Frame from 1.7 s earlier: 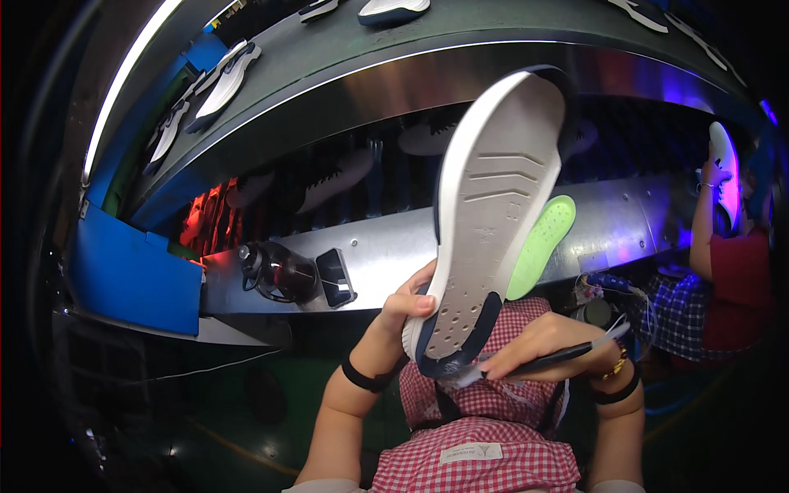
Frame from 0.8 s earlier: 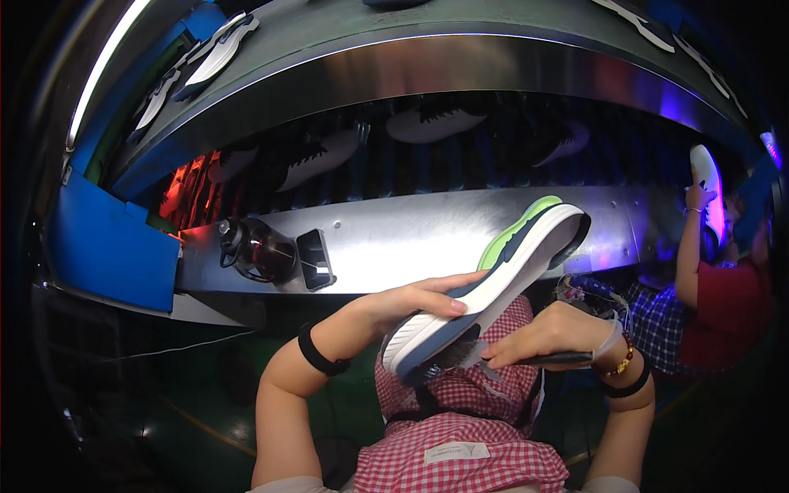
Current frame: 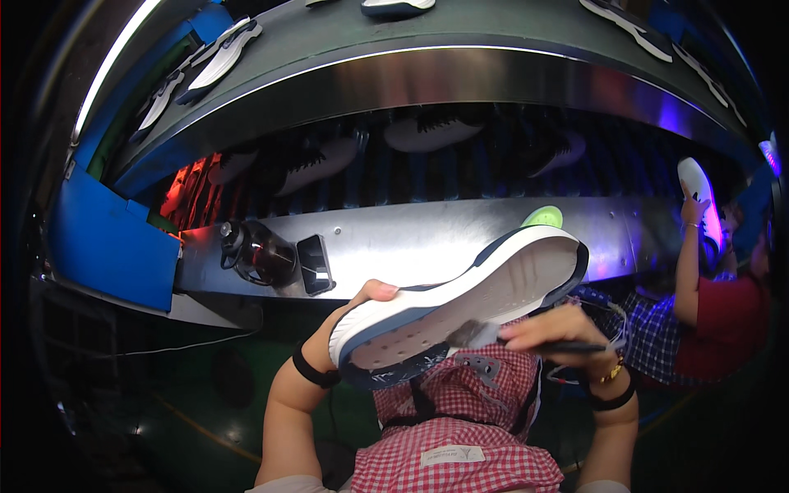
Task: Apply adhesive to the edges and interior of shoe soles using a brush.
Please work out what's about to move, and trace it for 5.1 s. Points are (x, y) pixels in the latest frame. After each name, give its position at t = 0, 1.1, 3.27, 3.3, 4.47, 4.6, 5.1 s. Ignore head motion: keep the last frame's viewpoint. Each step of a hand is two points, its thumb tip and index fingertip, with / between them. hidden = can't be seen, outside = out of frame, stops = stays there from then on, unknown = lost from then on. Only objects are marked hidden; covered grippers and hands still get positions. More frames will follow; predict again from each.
white and navy shoe sole: (462, 306) (439, 279) (373, 225) (373, 226) (494, 193) (513, 214) (517, 278)
black-handled glue brush: (530, 340) (483, 303) (536, 310) (533, 316) (512, 340) (505, 350) (526, 351)
left hand: (389, 292)/(437, 299) (380, 250)/(445, 236) (271, 240)/(353, 167) (270, 225)/(350, 162) (399, 269)/(454, 247) (413, 272)/(468, 266) (474, 264)/(500, 281)
right hand: (528, 356)/(514, 347) (471, 309)/(469, 296) (529, 331)/(522, 312) (531, 331)/(524, 312) (503, 356)/(491, 342) (500, 363)/(487, 350) (520, 362)/(506, 357)

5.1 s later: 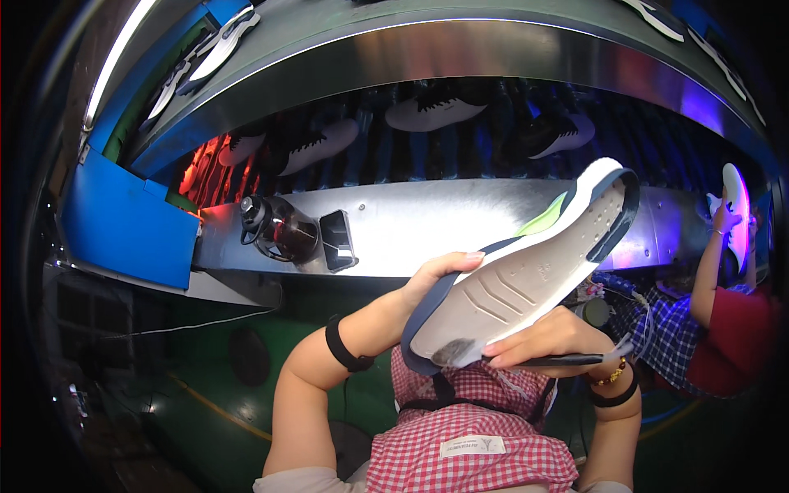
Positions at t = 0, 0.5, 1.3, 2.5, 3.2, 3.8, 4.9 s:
white and navy shoe sole: (524, 274) (514, 301) (496, 299) (486, 268) (469, 258) (452, 257) outside
black-handled glue brush: (524, 359) (544, 358) (583, 328) (573, 234) (476, 318) (599, 260) (606, 274)
left hand: (475, 256)/(506, 275) (477, 281)/(497, 301) (463, 287)/(477, 306) (442, 264)/(477, 270) (432, 261)/(466, 266) (404, 268)/(452, 264) (584, 247)/(591, 235)
right hand: (516, 370)/(501, 363) (540, 364)/(521, 362) (589, 336)/(565, 333) (559, 235)/(555, 224) (467, 339)/(475, 310) (622, 281)/(604, 259) (625, 285)/(613, 270)

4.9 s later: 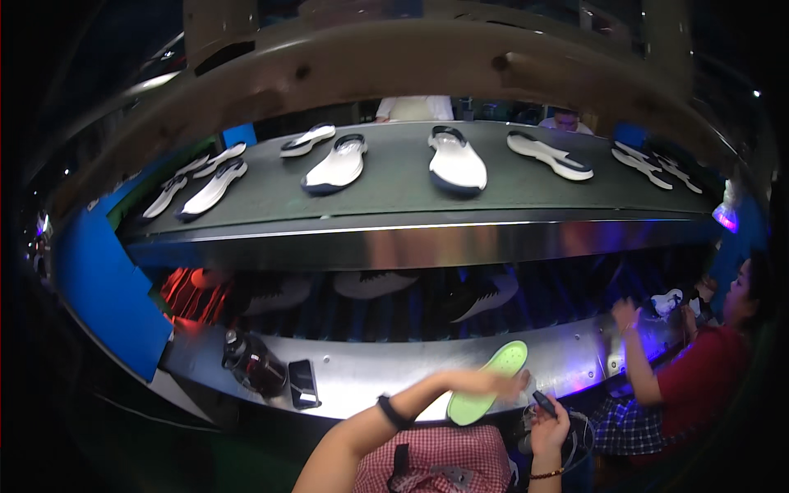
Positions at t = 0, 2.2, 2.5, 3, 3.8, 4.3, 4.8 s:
black-handled glue brush: (540, 399) hidden (498, 381) stops
right hand: (562, 404)/(551, 395) (510, 371)/(497, 376) (488, 392)/(478, 392) (429, 414)/(432, 391) stops

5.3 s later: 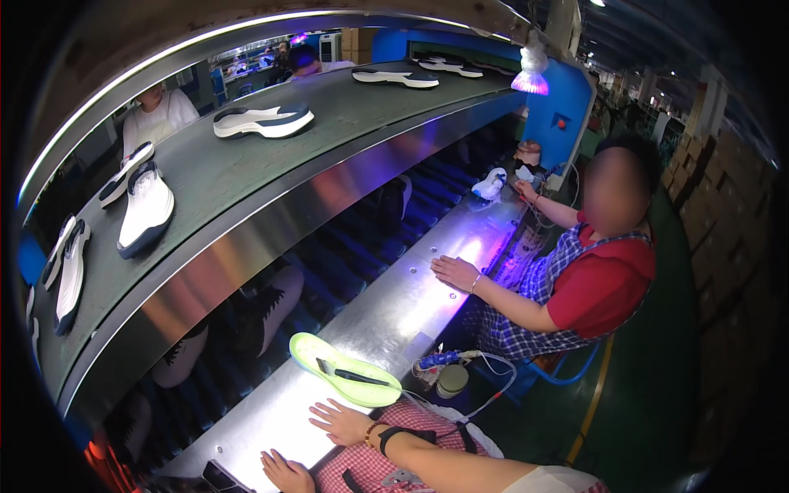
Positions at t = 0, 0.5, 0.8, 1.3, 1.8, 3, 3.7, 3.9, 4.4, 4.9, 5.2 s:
left hand: (291, 462)/(279, 457) (317, 440)/(298, 428) (321, 439)/(307, 427) (321, 440)/(309, 427) unknown

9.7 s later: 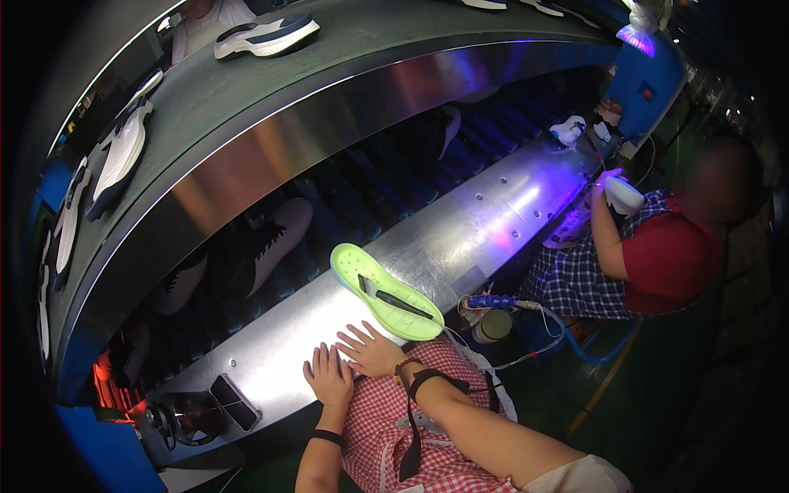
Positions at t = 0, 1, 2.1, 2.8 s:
right hand: (353, 367)/(340, 345) (352, 365)/(338, 343) (294, 65)/(308, 23) (296, 70)/(288, 47)

